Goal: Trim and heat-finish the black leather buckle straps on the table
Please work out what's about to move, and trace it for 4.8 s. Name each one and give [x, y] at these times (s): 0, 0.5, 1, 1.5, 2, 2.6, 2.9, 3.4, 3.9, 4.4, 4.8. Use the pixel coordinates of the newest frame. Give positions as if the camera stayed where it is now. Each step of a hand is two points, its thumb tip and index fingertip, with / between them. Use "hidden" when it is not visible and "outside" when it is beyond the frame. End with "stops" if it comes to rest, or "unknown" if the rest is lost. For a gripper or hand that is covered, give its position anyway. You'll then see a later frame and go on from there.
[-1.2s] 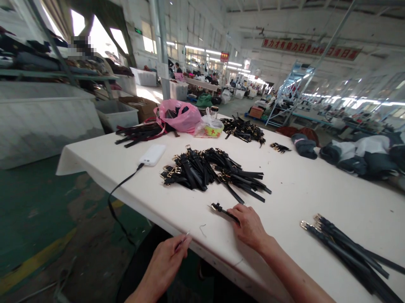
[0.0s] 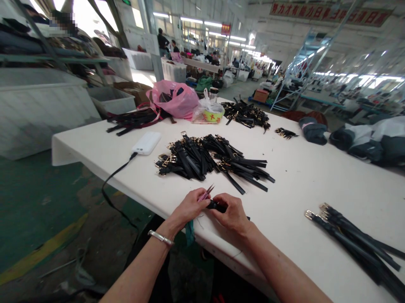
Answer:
pink-handled thread snips: [205, 194] [204, 192] [202, 191] [195, 199] [206, 217] [207, 216] [208, 214] [209, 216] [209, 216] [208, 216] [203, 212]
left hand: [211, 202]/[211, 202] [210, 199]/[204, 202] [207, 198]/[205, 202] [201, 200]/[200, 202] [204, 221]/[206, 216] [204, 221]/[206, 214] [204, 220]/[206, 216] [206, 220]/[208, 216] [207, 220]/[208, 219] [206, 218]/[206, 219] [199, 218]/[202, 216]

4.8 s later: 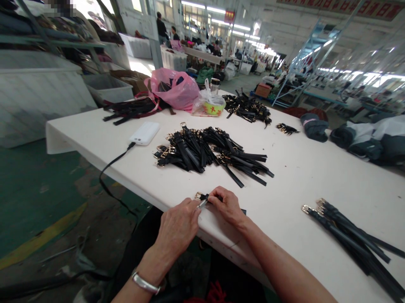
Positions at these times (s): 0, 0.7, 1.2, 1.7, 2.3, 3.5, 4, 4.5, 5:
pink-handled thread snips: [202, 204] [195, 203] [196, 205] [193, 206] [196, 204] [184, 201] [199, 199] stops
black leather strap with gold buckle: [218, 203] [218, 205] [218, 206] [218, 206] [219, 206] [218, 207] [218, 206] [216, 209] [216, 211]
left hand: [197, 209]/[201, 207] [190, 208]/[195, 205] [192, 208]/[195, 207] [191, 209]/[195, 207] [192, 209]/[193, 209] [187, 202]/[190, 203] [198, 202]/[200, 200] [200, 205]/[197, 210] [201, 205]/[196, 210]
right hand: [210, 198]/[210, 201] [210, 195]/[209, 199] [208, 197]/[207, 201] [208, 196]/[208, 200] [207, 197]/[207, 201] [221, 221]/[214, 218] [213, 211]/[212, 204] [208, 215]/[207, 206] [206, 215]/[204, 207]

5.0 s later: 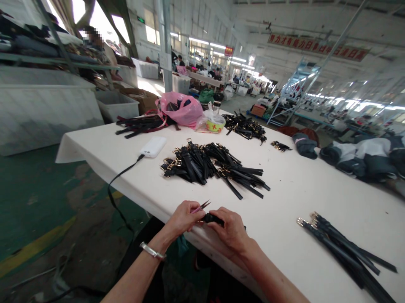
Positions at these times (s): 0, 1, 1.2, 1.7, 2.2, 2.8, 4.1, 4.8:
pink-handled thread snips: [201, 208] [192, 202] [193, 202] [206, 204] [206, 202] [205, 205] [212, 218] [208, 210]
black leather strap with gold buckle: [218, 221] [324, 251] stops
black leather strap with gold buckle: [230, 186] [227, 185] [225, 208] [226, 214] stops
left hand: [205, 213]/[200, 219] [199, 206]/[197, 213] [199, 206]/[196, 214] [208, 208]/[208, 210] [206, 208]/[206, 210] [206, 206]/[206, 206] [210, 218]/[213, 221] [209, 213]/[209, 211]
right hand: [209, 223]/[207, 216] [226, 188]/[222, 186] [229, 211]/[223, 208] [217, 217]/[216, 211] [220, 218]/[220, 214] [220, 212]/[217, 212] [220, 210]/[221, 216] [225, 218]/[224, 214]

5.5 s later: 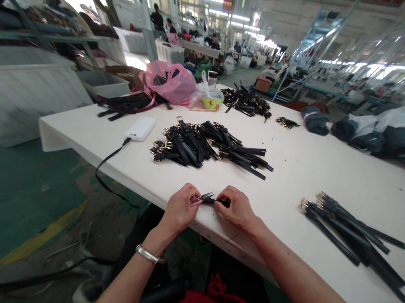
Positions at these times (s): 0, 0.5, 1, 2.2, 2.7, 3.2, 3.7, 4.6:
pink-handled thread snips: [201, 199] [195, 200] [198, 210] [208, 207] [196, 206] [191, 205] [196, 208] [179, 204]
left hand: [197, 200]/[199, 203] [195, 203]/[196, 204] [195, 215]/[201, 207] [204, 212]/[206, 210] [192, 212]/[194, 211] [189, 209]/[191, 205] [192, 211]/[197, 209] [180, 206]/[183, 202]
right hand: [218, 203]/[218, 204] [213, 202]/[209, 201] [214, 198]/[214, 201] [213, 199]/[214, 204] [210, 198]/[212, 203] [208, 198]/[208, 202] [206, 199]/[206, 204] [206, 248]/[183, 232]

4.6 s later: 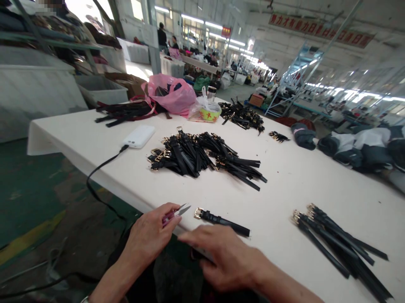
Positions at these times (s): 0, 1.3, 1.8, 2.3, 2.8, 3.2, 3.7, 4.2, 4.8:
pink-handled thread snips: [177, 214] [188, 200] [198, 193] [196, 188] stops
left hand: [178, 217]/[180, 212] [191, 201]/[193, 197] [202, 201]/[202, 191] [200, 192]/[203, 187] [197, 191]/[201, 185] [197, 190]/[200, 181] [199, 191]/[199, 190] [200, 194]/[199, 194] [198, 194]/[198, 194]
right hand: [204, 260]/[181, 243] [225, 201]/[219, 198] [209, 201]/[208, 197] [210, 202]/[210, 199] [211, 202]/[212, 200] [210, 202]/[211, 199] [210, 198]/[210, 196] [203, 203]/[204, 197] [207, 202]/[208, 200]

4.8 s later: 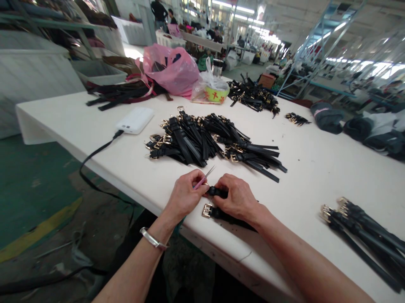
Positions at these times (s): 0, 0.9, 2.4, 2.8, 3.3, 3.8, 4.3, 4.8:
pink-handled thread snips: [202, 179] [205, 180] [212, 199] [208, 200] [210, 202] [200, 195] stops
black leather strap with gold buckle: [227, 194] [227, 196] [226, 196] [224, 198] [225, 198] [223, 199] stops
left hand: [207, 187]/[206, 186] [205, 184]/[204, 186] [207, 205]/[211, 202] [207, 204]/[209, 199] [206, 205]/[208, 206] [197, 197]/[202, 194] [198, 197]/[203, 197] [197, 197]/[204, 199]
right hand: [218, 196]/[219, 194] [217, 195]/[214, 198] [217, 189]/[219, 194] stops

